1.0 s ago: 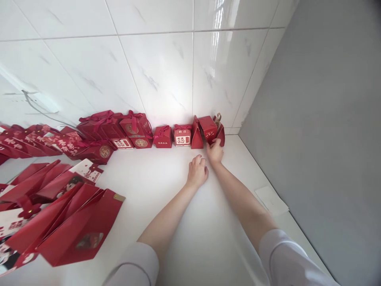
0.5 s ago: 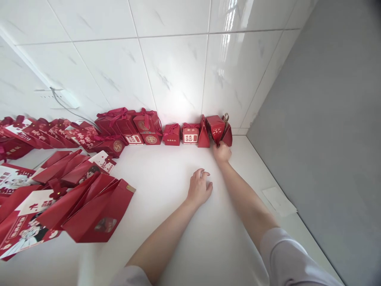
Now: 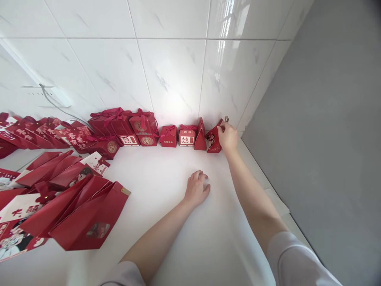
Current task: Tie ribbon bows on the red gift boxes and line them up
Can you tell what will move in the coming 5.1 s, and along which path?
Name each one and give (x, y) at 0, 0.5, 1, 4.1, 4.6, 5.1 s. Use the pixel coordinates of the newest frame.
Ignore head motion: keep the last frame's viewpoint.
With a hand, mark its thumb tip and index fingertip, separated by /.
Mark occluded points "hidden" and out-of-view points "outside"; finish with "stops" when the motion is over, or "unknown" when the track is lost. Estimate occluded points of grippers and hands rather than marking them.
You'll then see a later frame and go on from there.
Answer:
red ribbon gift box with white double-happiness panel: (187, 136) (187, 136) (187, 135) (191, 205) stops
plain red triangular gift box: hidden hidden hidden (183, 172) (199, 169) (195, 149)
red triangular gift box with patterned face: hidden hidden hidden (179, 156) (182, 159) (182, 167)
left hand: (208, 186)/(208, 179) (209, 185)/(210, 178) (208, 187)/(209, 177) (174, 156)/(170, 158) (182, 175)/(175, 176) (180, 148)/(176, 151)
right hand: (220, 125)/(220, 127) (209, 149)/(210, 150) (181, 144)/(180, 136) unknown

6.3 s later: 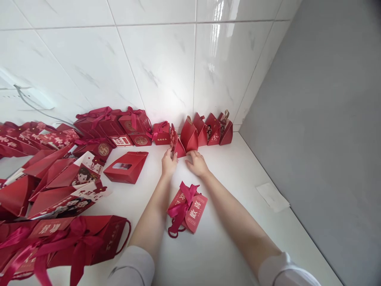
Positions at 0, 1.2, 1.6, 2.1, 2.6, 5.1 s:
red triangular gift box with patterned face: (177, 142) (176, 131) stops
red triangular gift box with clear window: (126, 167) (126, 167) (136, 165) (174, 153) (178, 146) (175, 158)
left hand: (175, 153)/(174, 148) (166, 150)/(160, 140) (147, 166)/(125, 162) (172, 158)/(164, 139) (177, 158)/(171, 143) unknown
right hand: (187, 161)/(186, 155) (183, 165)/(180, 160) (184, 164)/(181, 163) (187, 157)/(186, 147) (208, 190)/(194, 177) (199, 209)/(196, 213)

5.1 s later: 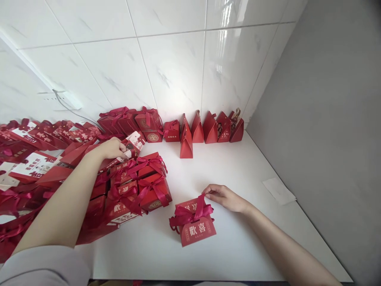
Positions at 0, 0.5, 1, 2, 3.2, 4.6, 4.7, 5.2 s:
pair of red and white cartoon-couple gift boxes: hidden (135, 139) (141, 147) (224, 163) (207, 152) stops
bunch of red gift boxes with ribbon bows: (141, 183) (141, 183) (141, 183) (141, 183) (141, 183) (149, 151) (149, 152) (156, 156)
right hand: (206, 195)/(204, 198) (207, 195)/(205, 198) (207, 195)/(204, 198) (229, 182)/(242, 150) (176, 206)/(162, 180) (161, 166)/(155, 155) (164, 171)/(160, 155) (203, 254)/(191, 207)

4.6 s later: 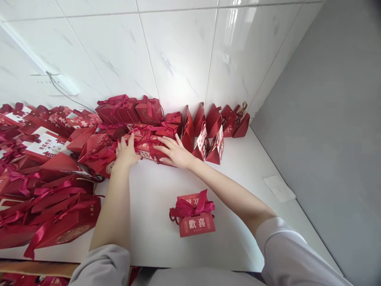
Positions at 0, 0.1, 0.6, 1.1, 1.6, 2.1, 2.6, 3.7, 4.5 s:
red ribbon gift box with white double-happiness panel: (195, 214) (195, 214) (195, 214) (197, 214) (198, 213) (218, 186) (208, 140) (203, 185) (208, 187)
bunch of red gift boxes with ribbon bows: (149, 143) (149, 143) (159, 144) stops
small red gift box with bow, cord handles and gold emblem: (74, 211) (74, 211) (74, 211) (103, 219) (155, 180) (156, 168) stops
left hand: (143, 154)/(131, 134) (142, 154)/(132, 137) (83, 201)/(42, 198) (110, 206)/(91, 197) (164, 171)/(156, 159) (184, 177)/(184, 149) (192, 138)/(197, 132) (187, 199)/(191, 160) (209, 192)/(203, 178)
right hand: (161, 158)/(155, 147) (165, 164)/(161, 148) (202, 247)/(191, 202) (201, 239)/(191, 199) (201, 238)/(193, 197) (225, 196)/(228, 154) (228, 143)/(235, 117) (216, 201)/(216, 158) (219, 197)/(215, 187)

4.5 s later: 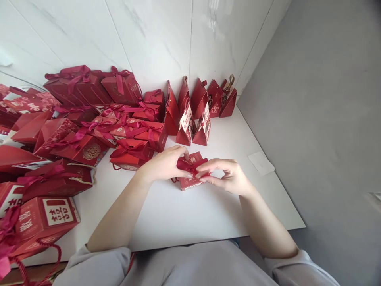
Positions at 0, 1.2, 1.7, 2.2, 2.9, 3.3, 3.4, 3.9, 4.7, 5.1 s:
red ribbon gift box with white double-happiness panel: (192, 171) (193, 168) (193, 168) (195, 149) (190, 154) (182, 147) (182, 148) (184, 152) (180, 155) (176, 153)
left hand: (193, 176)/(187, 163) (185, 152)/(178, 150) (174, 182)/(181, 166) (174, 154)/(180, 150) (180, 178)/(169, 150) (167, 165)/(172, 155) (170, 166)/(169, 155) (173, 171)/(169, 152) (163, 169)/(169, 148) (162, 158)/(169, 148)
right hand: (203, 180)/(198, 170) (211, 149)/(210, 156) (206, 184)/(199, 146) (215, 148)/(198, 145) (209, 161)/(192, 149) (199, 165)/(199, 141) (198, 164)/(198, 144) (193, 165)/(188, 161) (195, 169)/(192, 155) (193, 172)/(197, 148)

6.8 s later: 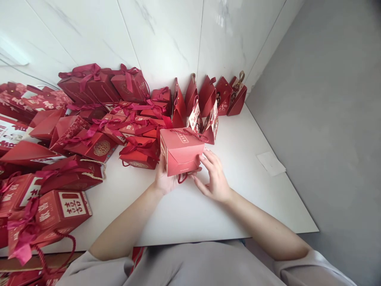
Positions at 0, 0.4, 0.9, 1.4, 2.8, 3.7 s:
red ribbon gift box with white double-happiness panel: (182, 151) (184, 153) (185, 153) (190, 157) (189, 158) (188, 165)
left hand: (161, 153)/(191, 153) (164, 152)/(194, 155) (168, 150)/(194, 157) (171, 155)/(194, 161) (177, 157)/(196, 156) (175, 157)/(178, 154)
right hand: (195, 176)/(202, 157) (192, 179)/(190, 161) (189, 180)/(185, 160) (184, 183)/(179, 167) (190, 178)/(201, 150) (205, 167)/(203, 166)

